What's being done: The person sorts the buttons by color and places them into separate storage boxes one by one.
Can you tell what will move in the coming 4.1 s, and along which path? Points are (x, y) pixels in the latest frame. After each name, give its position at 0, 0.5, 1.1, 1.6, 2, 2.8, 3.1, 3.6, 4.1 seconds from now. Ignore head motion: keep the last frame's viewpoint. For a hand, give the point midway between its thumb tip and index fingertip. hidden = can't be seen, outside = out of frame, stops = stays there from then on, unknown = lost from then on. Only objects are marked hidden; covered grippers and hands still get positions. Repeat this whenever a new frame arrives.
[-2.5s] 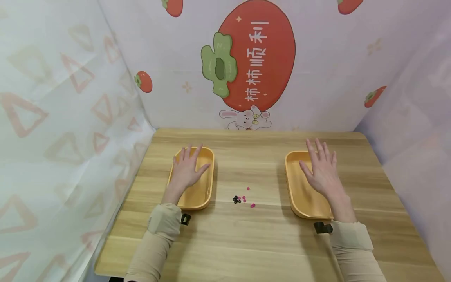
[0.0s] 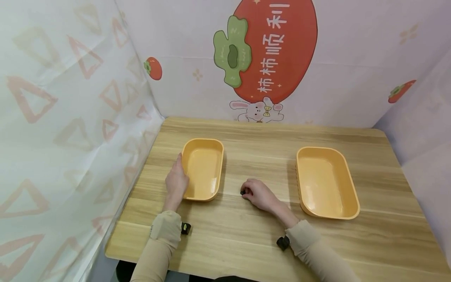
black button: hidden hidden hidden (245, 191) (245, 187) (245, 178) (240, 172) (224, 160) (205, 155)
right hand: (241, 196) (243, 195) (244, 194) (246, 193) (246, 193) (243, 182) (238, 175) (221, 163) (203, 157)

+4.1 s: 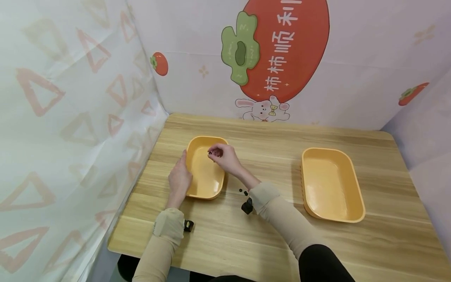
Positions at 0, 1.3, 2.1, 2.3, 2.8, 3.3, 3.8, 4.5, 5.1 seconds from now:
black button: (210, 153) (211, 163) stops
black button: (245, 193) (245, 193) (245, 193) (245, 193) (246, 192) hidden hidden (249, 173) (229, 154)
right hand: (208, 155) (224, 159) (243, 190) (245, 191) (246, 194) (244, 194) (244, 188) (247, 176) (228, 156)

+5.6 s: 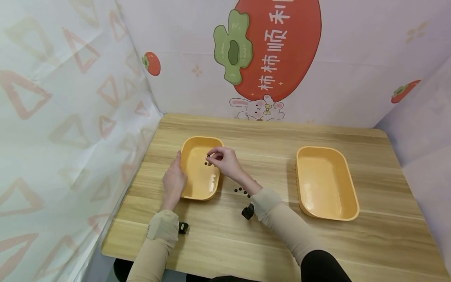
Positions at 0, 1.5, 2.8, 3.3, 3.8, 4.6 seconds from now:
black button: (209, 156) (211, 170) stops
right hand: (206, 158) (236, 174) (236, 191) stops

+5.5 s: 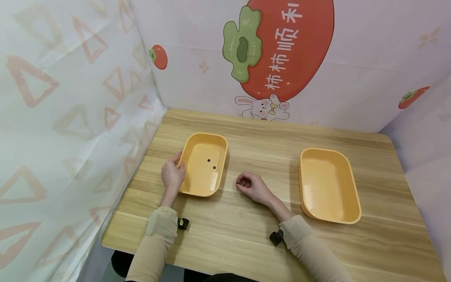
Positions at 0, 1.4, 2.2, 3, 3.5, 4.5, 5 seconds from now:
black button: hidden (232, 176) (220, 164) (213, 166) stops
right hand: (236, 186) (232, 177) (220, 166) (232, 162) (240, 172) (231, 194) (233, 191)

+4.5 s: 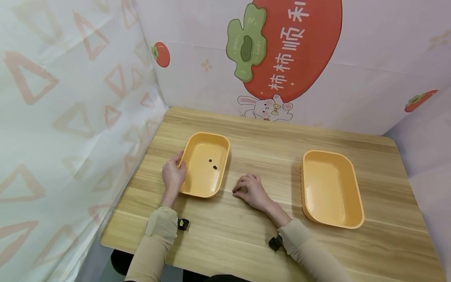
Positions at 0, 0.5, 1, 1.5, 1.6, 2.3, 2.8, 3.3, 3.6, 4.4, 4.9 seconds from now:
black button: (234, 191) (239, 184) (243, 178) (247, 170) (246, 170) (234, 157) (215, 152) (215, 156) stops
right hand: (233, 195) (234, 192) (242, 179) (246, 173) (246, 172) (233, 159) (214, 154) (238, 160) (251, 177) (249, 198) (251, 192)

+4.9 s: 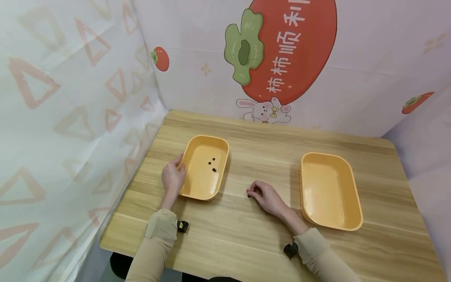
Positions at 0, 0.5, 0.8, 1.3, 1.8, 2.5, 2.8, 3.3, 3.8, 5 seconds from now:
black button: (250, 191) (251, 186) (251, 188) (253, 182) (260, 172) (237, 157) (224, 154) (209, 153) (210, 162) (210, 162)
right hand: (249, 194) (250, 189) (248, 191) (252, 184) (258, 174) (236, 158) (221, 156) (208, 156) (221, 157) (248, 198)

